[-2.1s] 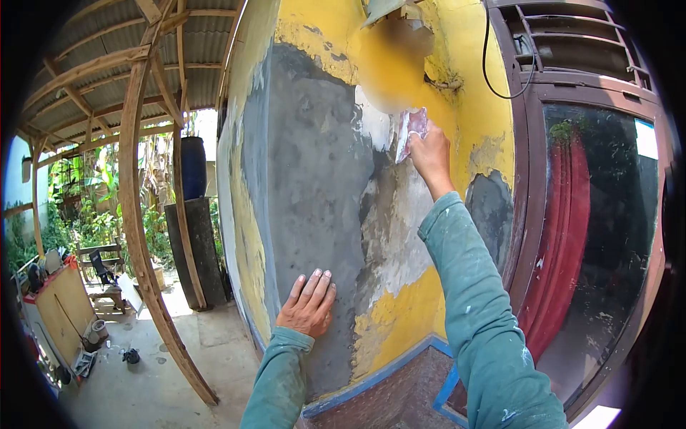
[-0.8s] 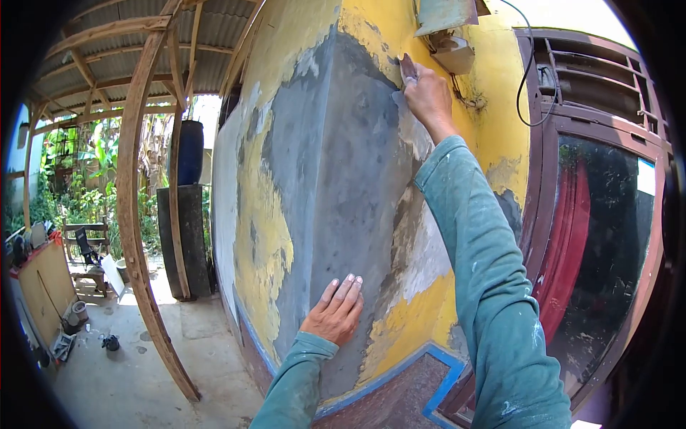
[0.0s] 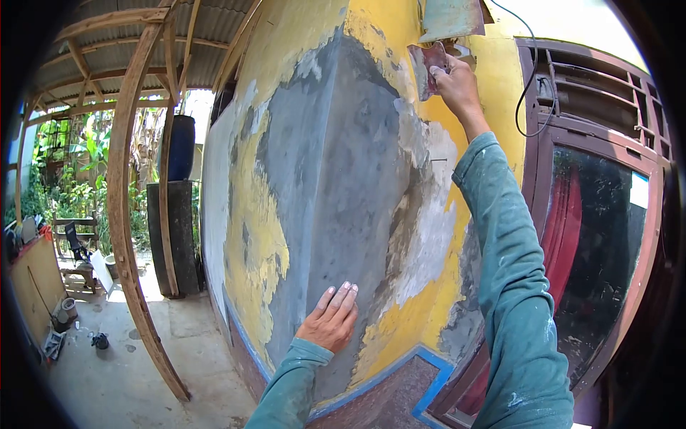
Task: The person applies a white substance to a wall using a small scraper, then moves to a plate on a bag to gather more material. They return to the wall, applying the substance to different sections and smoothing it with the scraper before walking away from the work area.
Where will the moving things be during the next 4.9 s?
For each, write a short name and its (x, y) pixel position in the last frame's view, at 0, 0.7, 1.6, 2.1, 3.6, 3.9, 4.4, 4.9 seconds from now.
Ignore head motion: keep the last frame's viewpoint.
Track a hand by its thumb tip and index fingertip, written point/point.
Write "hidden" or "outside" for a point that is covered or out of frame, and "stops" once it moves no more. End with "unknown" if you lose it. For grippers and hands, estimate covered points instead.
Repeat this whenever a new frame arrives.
small reddish putty scraper: (427, 68) (439, 47) (414, 79) (437, 45) (420, 43) (416, 42) (413, 67) (414, 114)
right hand: (433, 68)/(425, 61) (441, 46)/(443, 41) (423, 86)/(414, 76) (440, 50)/(438, 50) (418, 32)/(429, 38) (420, 44)/(422, 38) (429, 77)/(417, 68) (433, 126)/(422, 114)

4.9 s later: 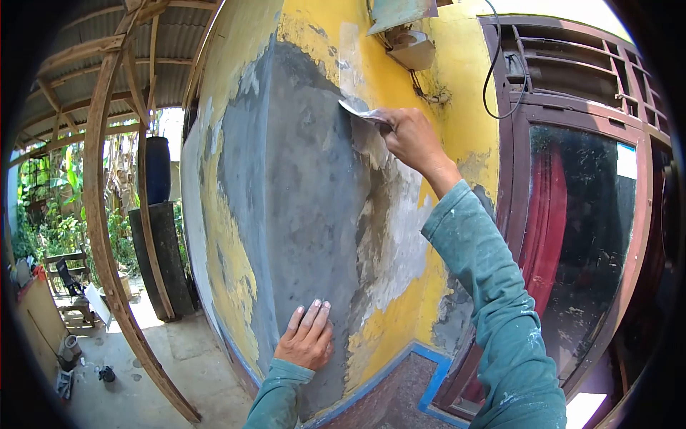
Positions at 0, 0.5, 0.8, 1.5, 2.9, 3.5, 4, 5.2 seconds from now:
small reddish putty scraper: (364, 114) (346, 46) (315, 81) (342, 87) (340, 59) (351, 40) (365, 106) (400, 121)
right hand: (387, 124)/(373, 112) (342, 63)/(344, 63) (333, 98)/(328, 87) (354, 106)/(353, 97) (345, 76)/(345, 72) (374, 47)/(360, 34) (392, 113)/(372, 101) (414, 128)/(398, 113)

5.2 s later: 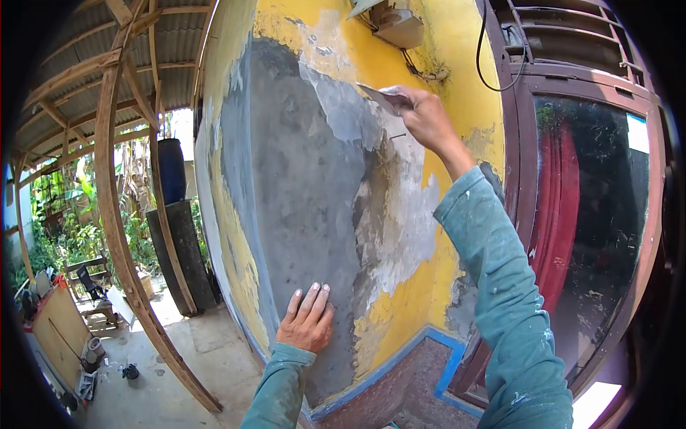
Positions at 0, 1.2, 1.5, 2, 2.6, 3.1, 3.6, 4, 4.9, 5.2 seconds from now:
small reddish putty scraper: (385, 99) (401, 104) (379, 88) (370, 163) (399, 144) (403, 160) (400, 156) (375, 192) (366, 167) (386, 145)
right hand: (400, 105)/(382, 91) (411, 112)/(405, 100) (386, 95)/(380, 80) (387, 181)/(376, 167) (408, 155)/(404, 144) (411, 176)/(402, 161) (407, 169)/(399, 155) (378, 216)/(374, 204) (379, 173)/(375, 159) (390, 157)/(389, 149)

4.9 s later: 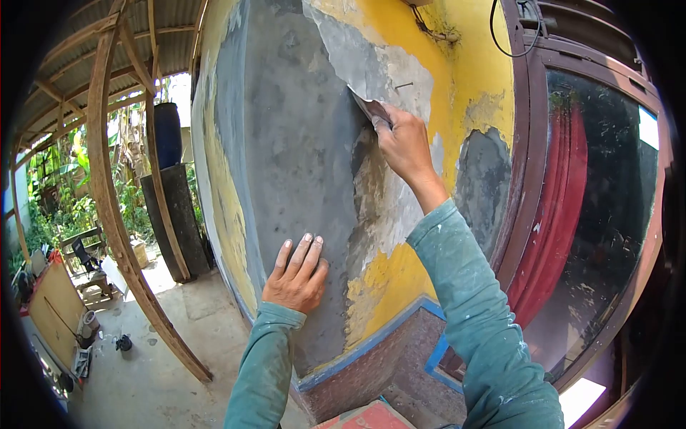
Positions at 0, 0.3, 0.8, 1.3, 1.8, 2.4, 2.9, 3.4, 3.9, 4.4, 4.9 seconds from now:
small reddish putty scraper: (370, 108) (391, 91) (391, 135) (383, 151) (397, 124) (379, 222) (396, 356) outside outside outside outside
left hand: (313, 276)/(320, 267) (318, 273)/(319, 266) (313, 274)/(321, 266) (314, 275)/(323, 265) (313, 277)/(322, 265) (333, 324)/(335, 301) outside unknown
right hand: (384, 116)/(380, 101) (395, 103)/(394, 96) (402, 141)/(395, 126) (386, 171)/(383, 157) (403, 154)/(400, 141) (387, 244)/(382, 228) (405, 358)/(402, 351) outside outside outside outside

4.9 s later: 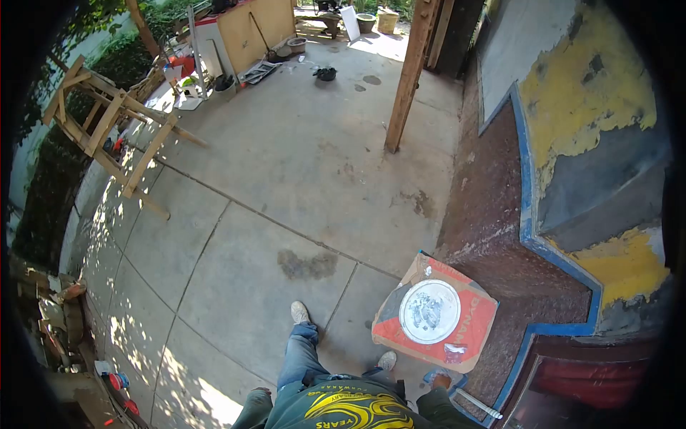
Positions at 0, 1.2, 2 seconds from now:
small reddish putty scraper: (454, 354) (291, 96) hidden
left hand: (260, 381)/(267, 381) (192, 202)/(194, 205) (207, 29)/(208, 32)
right hand: (434, 368)/(434, 368) (286, 100)/(290, 98) (274, 99)/(275, 100)

